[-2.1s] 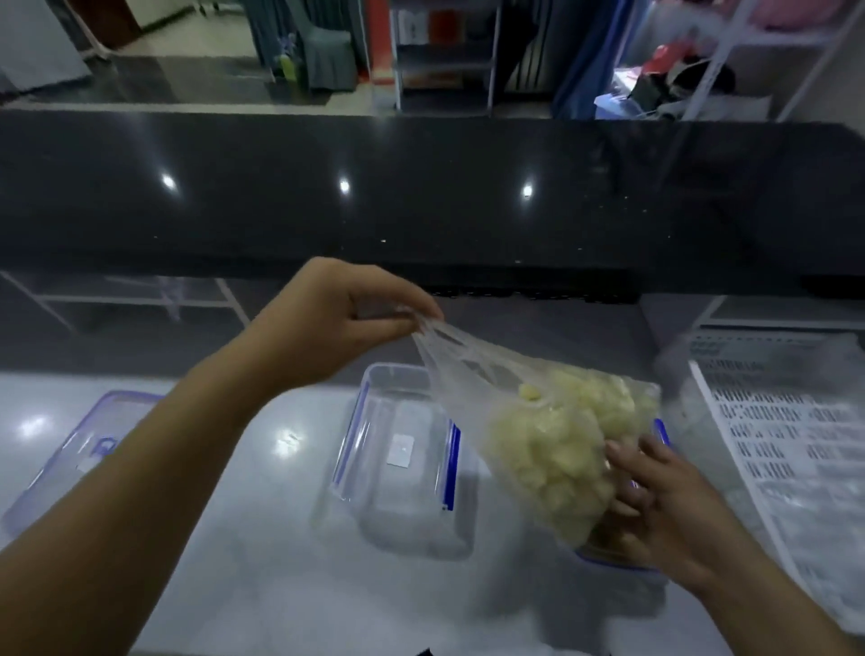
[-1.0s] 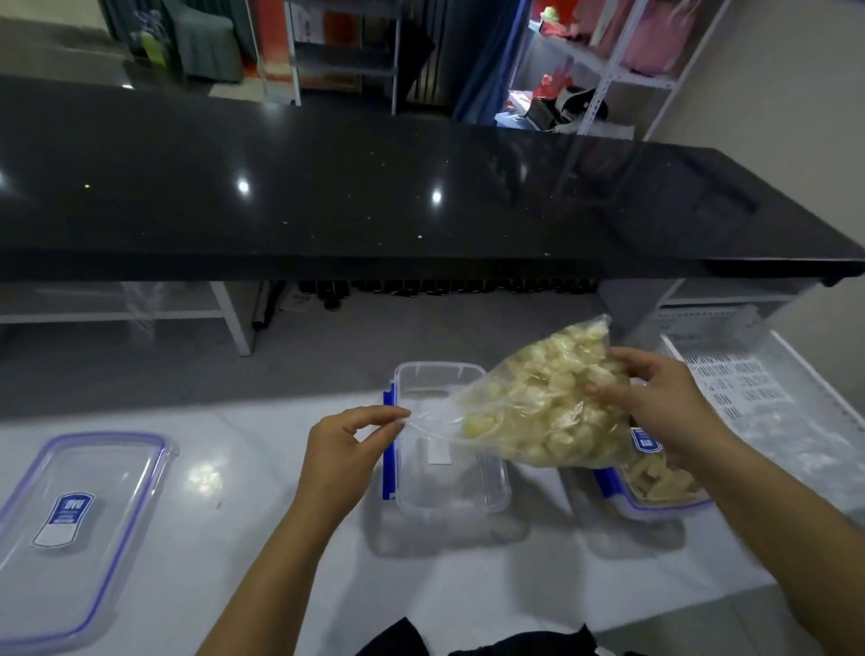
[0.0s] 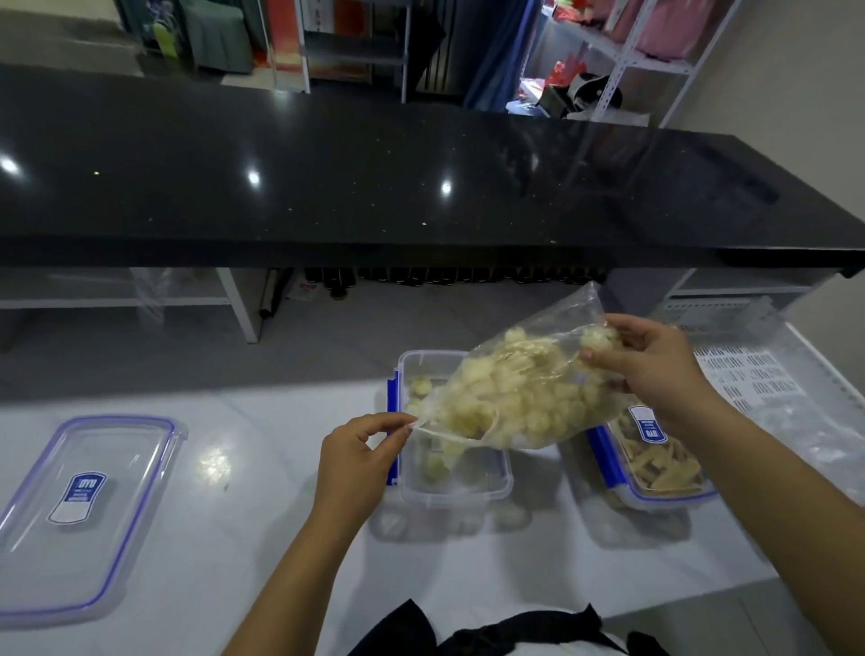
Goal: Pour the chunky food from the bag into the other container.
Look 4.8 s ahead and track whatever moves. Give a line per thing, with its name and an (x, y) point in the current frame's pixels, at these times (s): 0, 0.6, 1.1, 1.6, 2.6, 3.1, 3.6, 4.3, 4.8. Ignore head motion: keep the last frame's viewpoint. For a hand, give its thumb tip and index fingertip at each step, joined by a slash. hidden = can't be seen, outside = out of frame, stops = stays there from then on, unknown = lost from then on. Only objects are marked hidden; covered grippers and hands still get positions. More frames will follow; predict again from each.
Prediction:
clear plastic food bag: (524, 381) (530, 387) (532, 382) (527, 380) (473, 412) (500, 419) (499, 411) (497, 391) (471, 399)
clear container with blue clips for chunky food: (450, 429) (450, 429) (450, 429) (450, 429) (451, 429) (450, 429) (452, 429) (463, 506) (463, 506)
left hand: (404, 424)/(410, 416) (407, 416)/(411, 409) (408, 420)/(410, 411) (406, 422)/(408, 412) (401, 437)/(396, 414) (403, 433)/(390, 410) (419, 430)/(419, 402) (409, 422)/(410, 416) (380, 392)/(380, 369)
right hand: (582, 354)/(593, 316) (593, 360)/(611, 328) (596, 357)/(608, 322) (587, 350)/(596, 310) (478, 424)/(455, 372) (552, 451)/(572, 418) (528, 439)/(530, 419) (539, 385)/(536, 380) (532, 451)/(533, 425)

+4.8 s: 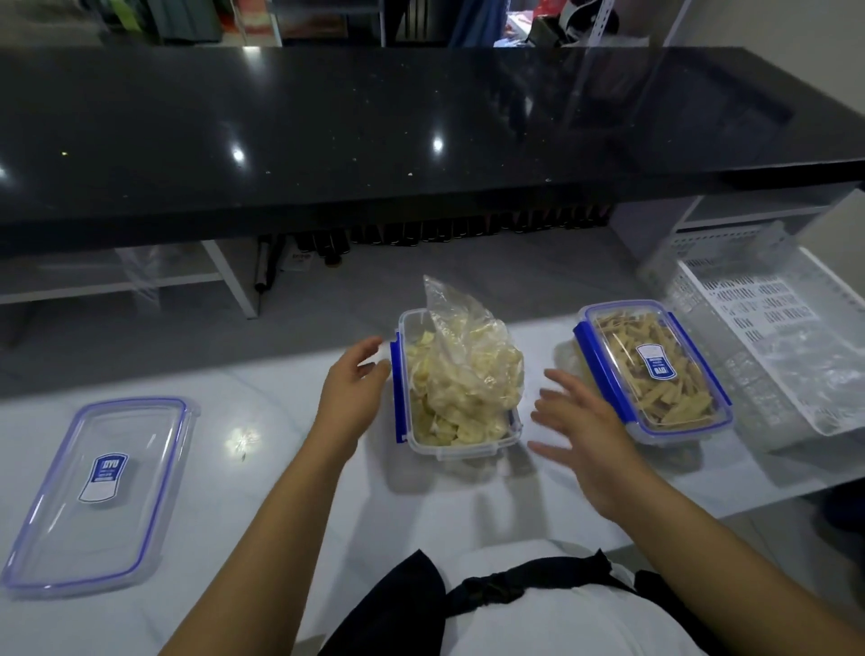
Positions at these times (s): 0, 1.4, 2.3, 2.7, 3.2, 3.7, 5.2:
clear plastic food bag: (473, 352) (478, 388) (478, 347) (483, 326) (464, 312) (460, 288) (798, 286)
left hand: (382, 354)/(380, 331) (370, 343)/(388, 343) (424, 366)/(431, 361) (411, 333)/(419, 328) (391, 313)/(397, 306) (380, 302)/(388, 293) (805, 238)/(828, 227)
right hand: (538, 397)/(538, 372) (579, 348)/(587, 351) (548, 379)/(538, 378) (556, 364)/(541, 364) (537, 343)/(524, 347) (546, 328)/(538, 326) outside

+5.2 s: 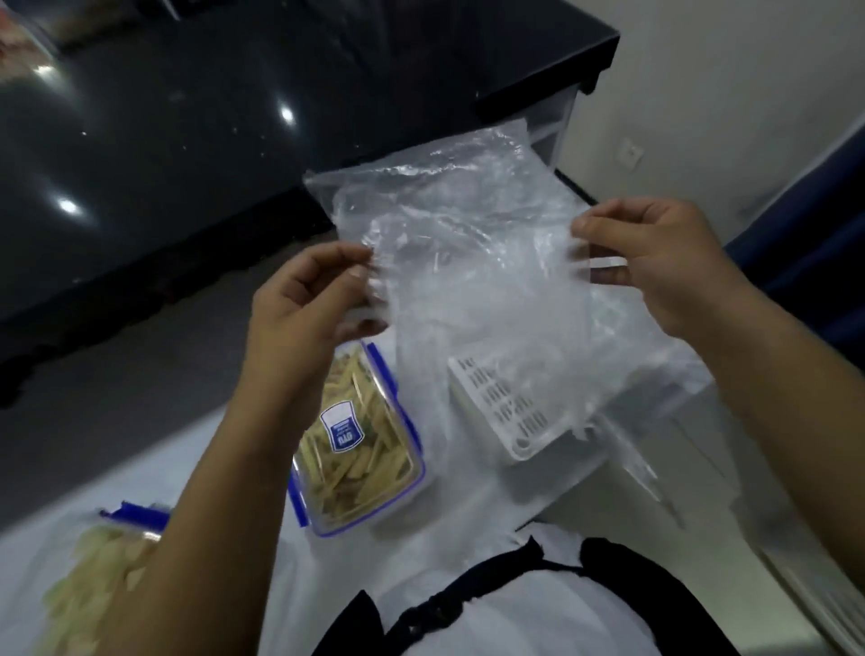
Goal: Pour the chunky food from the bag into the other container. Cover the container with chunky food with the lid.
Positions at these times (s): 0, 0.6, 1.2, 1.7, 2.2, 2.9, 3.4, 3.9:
clear plastic food bag: (473, 277) (521, 321) stops
single pale food chunk: hidden hidden hidden hidden hidden hidden (650, 497) outside
left hand: (363, 273)/(376, 254) (531, 354)/(507, 316) (694, 554)/(654, 441) outside/(732, 616) (694, 578)/(672, 529) (614, 486)/(605, 465) (658, 502)/(652, 492) outside
right hand: (573, 222)/(574, 228) (572, 322)/(559, 285) (757, 514)/(783, 442) outside/(841, 647) (788, 612)/(786, 580) (654, 542)/(661, 524) (679, 545)/(686, 525) outside

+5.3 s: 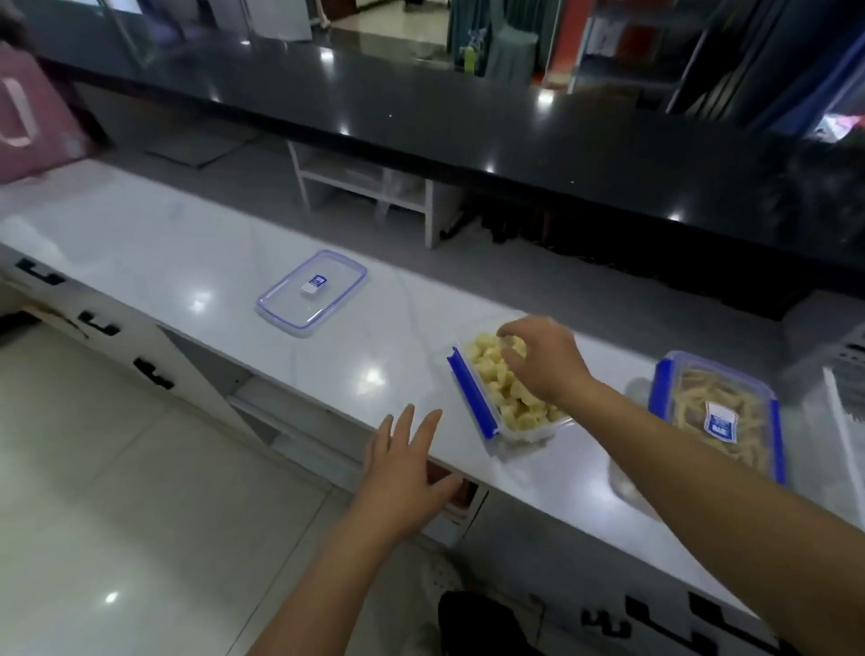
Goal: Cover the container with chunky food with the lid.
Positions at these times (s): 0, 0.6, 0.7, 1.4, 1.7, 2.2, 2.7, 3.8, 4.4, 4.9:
clear container with blue clips for chunky food: (508, 390) (508, 390) (508, 390) (508, 390) (508, 390) (508, 390) (508, 390) (499, 367) (516, 375) (507, 374)
clear lid with blue rim and label: (312, 291) (312, 291) (312, 291) (308, 282) (326, 291) (360, 282) (506, 293) (537, 321) (565, 340) (542, 345)
left hand: (459, 467)/(436, 399) (327, 356)/(300, 318) (305, 339)/(280, 301) (295, 310)/(306, 277) (301, 255)/(300, 258) (342, 275)/(354, 264) (475, 307)/(504, 294) (477, 357)/(471, 330) (490, 362)/(488, 338) (484, 357)/(483, 336)
right hand: (502, 347)/(495, 335) (389, 355)/(390, 314) (360, 351)/(362, 303) (274, 314)/(328, 277) (286, 313)/(348, 286) (314, 295)/(383, 278) (460, 331)/(534, 262) (507, 362)/(547, 305) (522, 363)/(572, 319) (507, 377)/(551, 324)

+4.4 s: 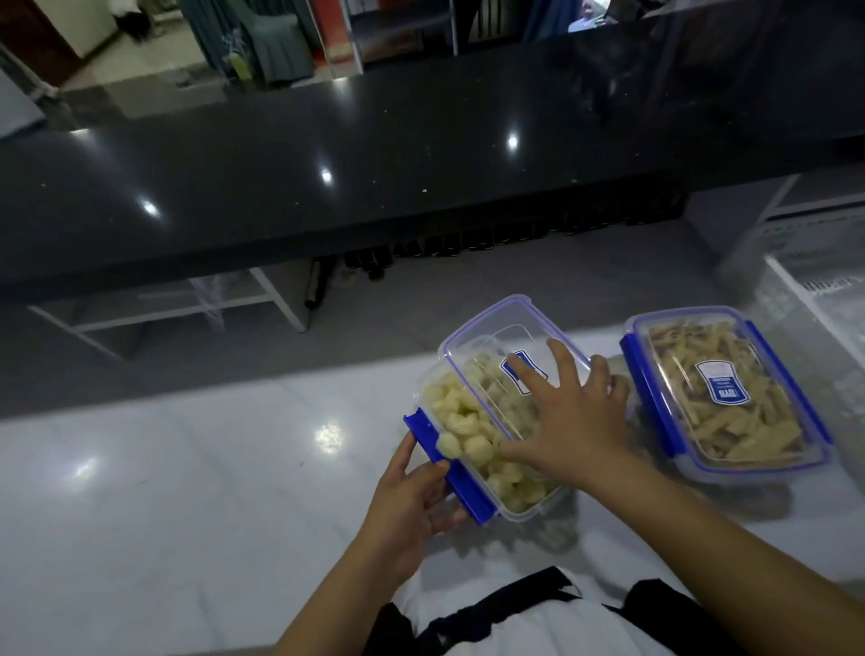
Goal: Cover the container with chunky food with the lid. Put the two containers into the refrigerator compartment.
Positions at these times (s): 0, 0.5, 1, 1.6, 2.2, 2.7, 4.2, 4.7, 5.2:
clear container with blue clips for chunky food: (487, 440) (476, 443) (482, 438) (481, 428) (479, 444) (473, 458) (522, 419) (524, 421) (738, 574)
clear lid with blue rim and label: (520, 379) (504, 414) (513, 405) (491, 408) (483, 431) (472, 447) (521, 403) (523, 407) (757, 583)
left hand: (454, 463)/(433, 423) (443, 457)/(427, 423) (466, 442)/(441, 402) (446, 469)/(426, 420) (449, 449)/(418, 400) (429, 454)/(410, 404) (524, 505)/(495, 393) (494, 440)/(487, 406) (621, 602)/(634, 486)
right hand: (492, 445)/(515, 350) (491, 494)/(501, 381) (486, 460)/(520, 375) (460, 473)/(484, 383) (500, 464)/(484, 405) (508, 448)/(523, 420) (567, 492)/(574, 417) (570, 439)/(596, 423) outside

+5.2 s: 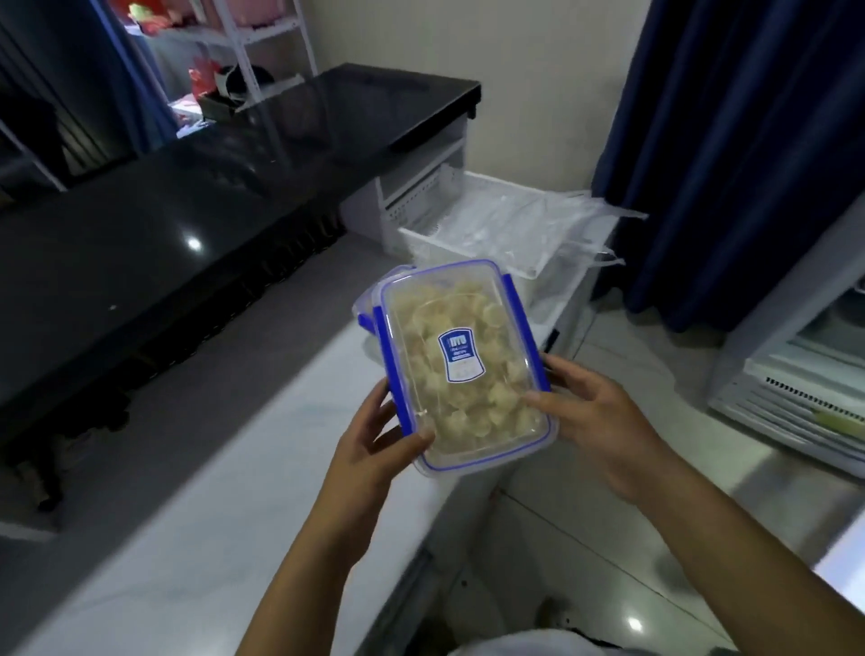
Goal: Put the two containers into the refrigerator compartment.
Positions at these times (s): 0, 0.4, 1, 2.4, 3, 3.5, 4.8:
clear container with blue clips for chunky food: (462, 369) (830, 371) outside outside outside outside hidden
clear lid with blue rim and label: (461, 361) (830, 365) outside outside outside outside hidden
left hand: (426, 426)/(400, 373) (777, 413)/(738, 356) outside outside outside outside (666, 359)/(590, 363)
right hand: (516, 399)/(516, 360) outside outside outside outside outside (699, 292)/(622, 284)

